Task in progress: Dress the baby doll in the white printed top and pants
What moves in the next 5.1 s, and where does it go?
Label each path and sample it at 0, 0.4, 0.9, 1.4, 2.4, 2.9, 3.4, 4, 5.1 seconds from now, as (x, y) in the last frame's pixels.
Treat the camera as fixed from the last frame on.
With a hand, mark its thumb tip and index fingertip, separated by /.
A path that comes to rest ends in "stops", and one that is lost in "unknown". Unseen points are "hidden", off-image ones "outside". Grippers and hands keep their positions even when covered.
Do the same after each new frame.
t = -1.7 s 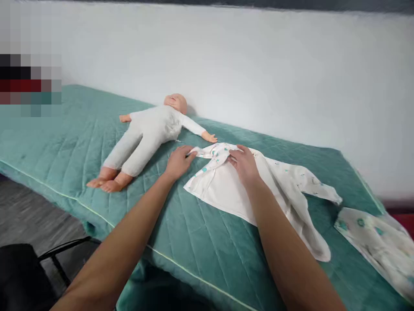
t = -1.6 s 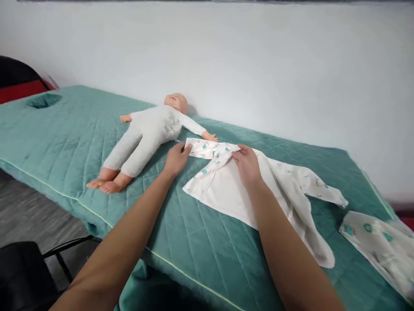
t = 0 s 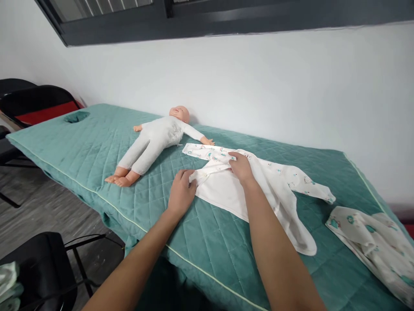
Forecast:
white printed baby top: (252, 187) (253, 188) (254, 187) (256, 188) (256, 188) (253, 186) (245, 185) (240, 186) (240, 186)
left hand: (194, 180)/(197, 172) (187, 184)/(196, 175) (191, 184)/(201, 179) (205, 190)/(206, 189) (216, 184)/(216, 187) (191, 174)/(194, 168) (196, 178)/(204, 176) (195, 179)/(202, 178) (195, 179)/(201, 179)
right hand: (230, 161)/(227, 152) (232, 161)/(231, 149) (237, 162)/(232, 151) (241, 159)/(233, 153) (234, 154)/(237, 149) (221, 154)/(219, 147) (285, 172)/(289, 167) (318, 183)/(316, 173) (330, 179)/(331, 176)

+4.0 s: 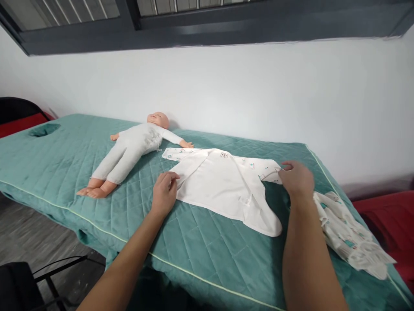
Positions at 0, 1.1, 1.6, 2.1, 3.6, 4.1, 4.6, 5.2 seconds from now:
baby doll with white cloth body: (138, 141) (138, 141) (138, 141) (138, 141) (138, 141) (142, 138) (206, 150) (225, 168)
left hand: (173, 181)/(180, 179) (173, 181)/(179, 181) (174, 182)/(180, 181) (186, 189)/(194, 189) (118, 142)/(120, 135) (125, 136)/(132, 141) (198, 156)/(201, 149) (199, 160)/(203, 161)
right hand: (283, 172)/(281, 164) (292, 167)/(293, 165) (277, 162)/(279, 157) (261, 158)/(261, 153) (169, 133)/(177, 124) (151, 119)/(164, 123) unknown

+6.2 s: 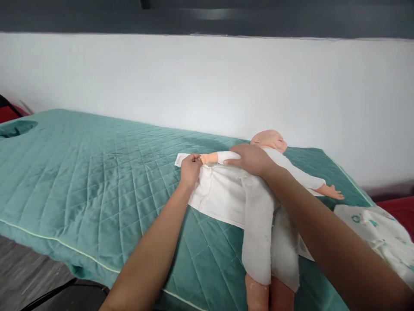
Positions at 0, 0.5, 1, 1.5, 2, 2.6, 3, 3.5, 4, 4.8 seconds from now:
baby doll with white cloth body: (268, 188) (267, 185) (265, 186) (267, 180) (264, 182) (253, 182) stops
white printed baby top: (232, 192) (231, 192) (229, 190) (228, 190) (229, 194) (274, 206) (275, 207) (272, 205) (243, 186) (241, 185)
left hand: (205, 160)/(204, 158) (213, 162)/(213, 165) (204, 162)/(205, 164) (211, 168)/(205, 168) (225, 164)/(225, 166) (244, 148)/(245, 149) (248, 160)/(246, 161) (254, 171)/(254, 171) (252, 149)/(242, 147) (257, 153)/(260, 154)
right hand: (226, 159)/(230, 156) (223, 163)/(230, 161) (245, 152)/(245, 146) (296, 167)/(293, 166) (291, 167)/(288, 166) (268, 171)/(271, 159) (265, 172)/(266, 161) stops

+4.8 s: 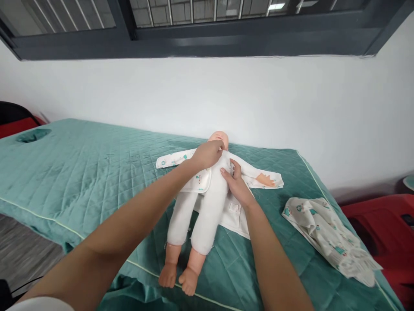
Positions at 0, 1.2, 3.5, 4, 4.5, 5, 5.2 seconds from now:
baby doll with white cloth body: (212, 175) (208, 176) hidden (204, 178) stops
white printed baby top: (206, 179) (233, 196) (221, 176) (206, 178) (204, 176) (198, 172) (203, 172)
left hand: (218, 151)/(223, 152) (249, 166)/(255, 163) unknown
right hand: (223, 168)/(230, 159) (241, 179)/(236, 176) (223, 178)/(228, 151) (210, 186)/(206, 165) (219, 180)/(217, 167) (208, 187)/(212, 168) (221, 203)/(231, 188)

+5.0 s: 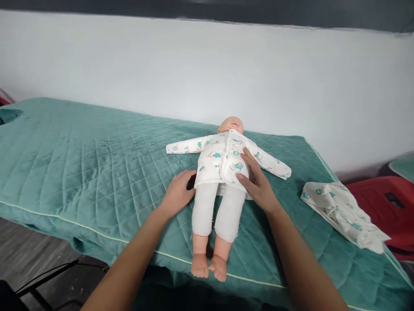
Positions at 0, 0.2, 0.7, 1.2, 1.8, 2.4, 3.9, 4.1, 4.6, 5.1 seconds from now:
left hand: (196, 186)/(202, 175) (197, 192)/(204, 176) (196, 188)/(201, 183) (192, 188)/(194, 183) (188, 179)/(191, 180) (198, 187)/(202, 184) (202, 188)/(212, 183) (201, 187)/(212, 182) (194, 177)/(199, 175) (204, 158)/(209, 160)
right hand: (237, 176)/(239, 155) (249, 191)/(256, 175) (255, 196)/(254, 187) (281, 172)/(265, 173) (286, 158)/(288, 152) (297, 159)/(304, 154) (236, 139)/(234, 134) (234, 138)/(235, 137) (238, 136)/(236, 132) (263, 166)/(262, 166)

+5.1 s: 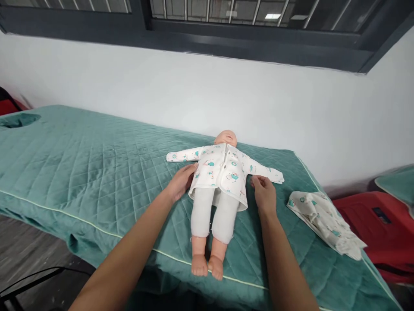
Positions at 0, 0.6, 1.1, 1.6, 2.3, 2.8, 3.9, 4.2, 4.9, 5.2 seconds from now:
baby doll with white cloth body: (219, 174) (225, 164) stops
white printed baby top: (221, 170) (227, 161) (228, 159) (227, 158) (228, 159) (227, 159) (226, 152) (227, 157) (226, 162) (225, 163)
left hand: (200, 164)/(204, 166) (213, 149)/(221, 150) (214, 145)/(221, 147) (180, 142)/(185, 141) (176, 143)/(177, 141) unknown
right hand: (252, 174)/(252, 175) (251, 156)/(242, 160) (256, 157)/(252, 157) (268, 165)/(271, 161) (276, 166)/(279, 162) (280, 167)/(293, 162) (249, 160)/(247, 163) (263, 162)/(263, 165) (262, 190)/(270, 184) (251, 189)/(251, 183)

